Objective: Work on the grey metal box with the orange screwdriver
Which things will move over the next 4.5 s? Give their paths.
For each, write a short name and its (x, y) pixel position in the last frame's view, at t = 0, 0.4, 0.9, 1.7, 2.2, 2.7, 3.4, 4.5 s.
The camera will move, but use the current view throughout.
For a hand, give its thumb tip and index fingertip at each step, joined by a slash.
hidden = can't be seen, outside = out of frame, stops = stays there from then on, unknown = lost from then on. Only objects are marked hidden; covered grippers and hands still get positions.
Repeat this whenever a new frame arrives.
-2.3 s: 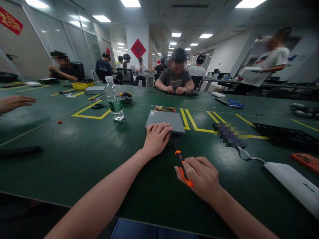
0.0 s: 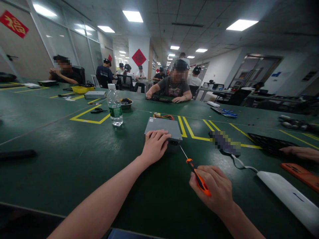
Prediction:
orange and black screwdriver: (193, 169) (187, 167) (187, 166) (183, 167) (185, 169) (185, 168) (186, 168) (183, 169)
right hand: (192, 173)/(193, 174) (186, 185)/(183, 174) (187, 185)/(181, 180) (187, 191)/(179, 177) (187, 191)/(180, 175) (186, 180)/(180, 173) (186, 185)/(181, 175) (185, 192)/(179, 177)

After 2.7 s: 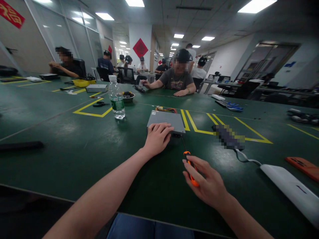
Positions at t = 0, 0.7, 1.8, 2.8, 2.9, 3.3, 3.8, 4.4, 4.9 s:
right hand: (188, 171)/(183, 165) (189, 176)/(183, 166) (187, 182)/(181, 168) (183, 185)/(178, 168) (182, 182)/(178, 168) (182, 184)/(176, 168) (178, 183)/(175, 168) (188, 174)/(188, 171) (193, 175)/(185, 169)

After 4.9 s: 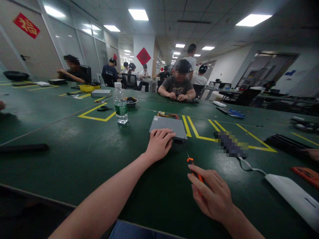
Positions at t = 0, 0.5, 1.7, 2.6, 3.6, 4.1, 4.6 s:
orange and black screwdriver: (192, 167) (193, 167) (188, 166) (191, 168) (182, 170) (183, 165) (177, 166)
right hand: (195, 183)/(187, 177) (193, 190)/(188, 177) (187, 190)/(184, 175) (188, 179)/(188, 175) (183, 182)/(178, 178) (181, 177)/(178, 172) (173, 190)/(173, 172)

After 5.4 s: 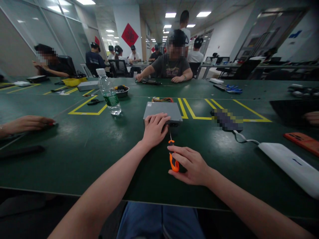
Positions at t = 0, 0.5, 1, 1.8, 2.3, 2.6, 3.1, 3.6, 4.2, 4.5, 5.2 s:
orange and black screwdriver: (172, 149) (171, 149) (171, 149) (172, 149) (173, 148) (170, 148) (178, 147) (193, 149) (190, 148) stops
right hand: (171, 171)/(170, 158) (170, 174)/(169, 160) (169, 173)/(166, 159) (170, 170)/(170, 161) (172, 169)/(174, 161) (170, 169)/(165, 159) (174, 153)/(177, 149) (191, 152)/(191, 152) (188, 151)/(188, 150) (191, 151)/(190, 151) (189, 153)/(185, 154)

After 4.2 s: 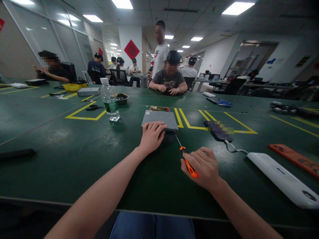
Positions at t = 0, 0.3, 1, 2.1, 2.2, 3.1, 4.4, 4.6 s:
right hand: (183, 158)/(183, 157) (186, 158)/(185, 159) (184, 160)/(181, 161) (184, 170)/(182, 162) (186, 167)/(182, 163) (184, 166)/(181, 160) (183, 167)/(180, 161) (182, 166)/(178, 164)

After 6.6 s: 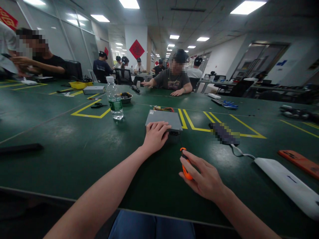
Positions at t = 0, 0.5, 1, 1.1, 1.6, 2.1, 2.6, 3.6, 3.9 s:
orange and black screwdriver: (184, 156) (183, 157) (180, 155) (180, 155) (173, 157) stops
right hand: (183, 172)/(180, 161) (184, 171)/(181, 163) (180, 167)/(177, 160) (179, 167)/(175, 162) (173, 178)/(169, 166) (172, 181)/(167, 167) (174, 179)/(168, 165) (176, 177)/(169, 163) (174, 180)/(171, 163)

